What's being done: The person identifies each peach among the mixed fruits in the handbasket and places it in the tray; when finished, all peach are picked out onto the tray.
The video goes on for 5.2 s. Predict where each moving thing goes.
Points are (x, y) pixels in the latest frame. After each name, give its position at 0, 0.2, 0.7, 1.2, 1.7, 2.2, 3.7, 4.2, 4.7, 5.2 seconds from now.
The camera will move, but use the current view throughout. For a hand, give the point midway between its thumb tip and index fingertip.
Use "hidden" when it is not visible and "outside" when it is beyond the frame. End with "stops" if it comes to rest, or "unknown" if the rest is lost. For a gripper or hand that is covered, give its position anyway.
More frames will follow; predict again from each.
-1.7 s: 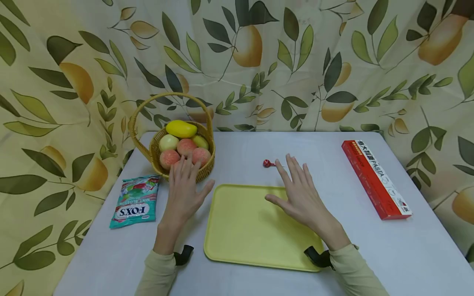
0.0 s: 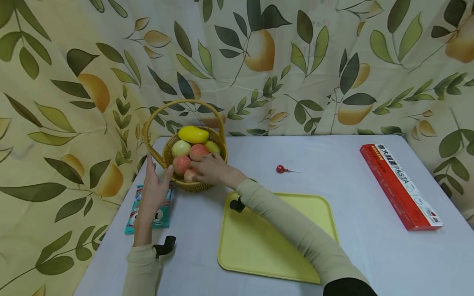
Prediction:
pink and cream peach: (192, 175) (192, 174) (192, 171) (217, 170) (273, 185) (316, 195) (305, 207) stops
right hand: (198, 172) (198, 173) (196, 168) (219, 163) (272, 177) (314, 189) (307, 202) (306, 195) (246, 170) (206, 164)

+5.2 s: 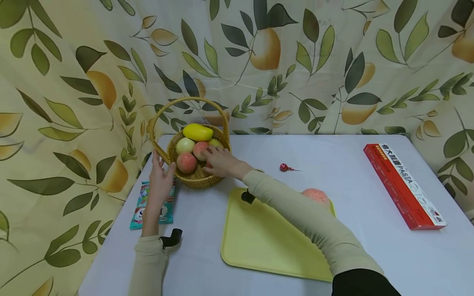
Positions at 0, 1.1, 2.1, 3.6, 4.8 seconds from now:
pink and cream peach: (215, 161) (215, 154) (291, 212) (322, 240) (322, 241)
right hand: (210, 161) (217, 155) (289, 212) (322, 237) (320, 240)

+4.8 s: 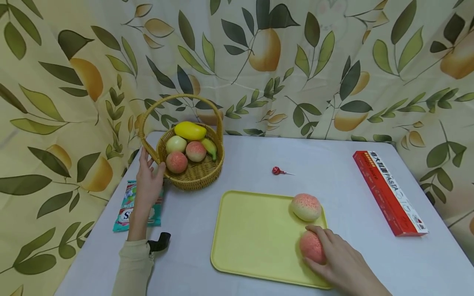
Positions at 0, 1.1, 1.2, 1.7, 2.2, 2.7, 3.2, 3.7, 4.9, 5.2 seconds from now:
pink and cream peach: (176, 162) (176, 162) (176, 162) (174, 162) (183, 169) (194, 162) (221, 176) (251, 182) (248, 197) (248, 199)
right hand: (311, 245) (221, 169) (203, 165) (180, 166) (189, 167) (199, 166) (219, 185) (252, 183) (250, 198) (250, 200)

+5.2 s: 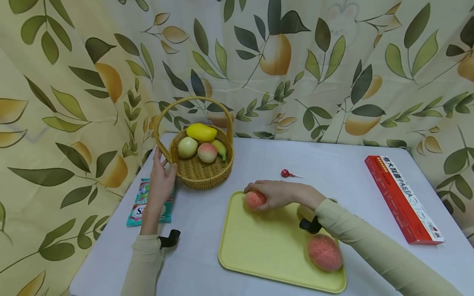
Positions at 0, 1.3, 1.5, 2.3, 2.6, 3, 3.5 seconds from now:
pink and cream peach: (207, 152) (207, 152) (207, 152) (207, 160) (221, 172) (244, 221) (253, 238)
right hand: (258, 201) (220, 156) (208, 156) (212, 163) (220, 175) (241, 225) (253, 240)

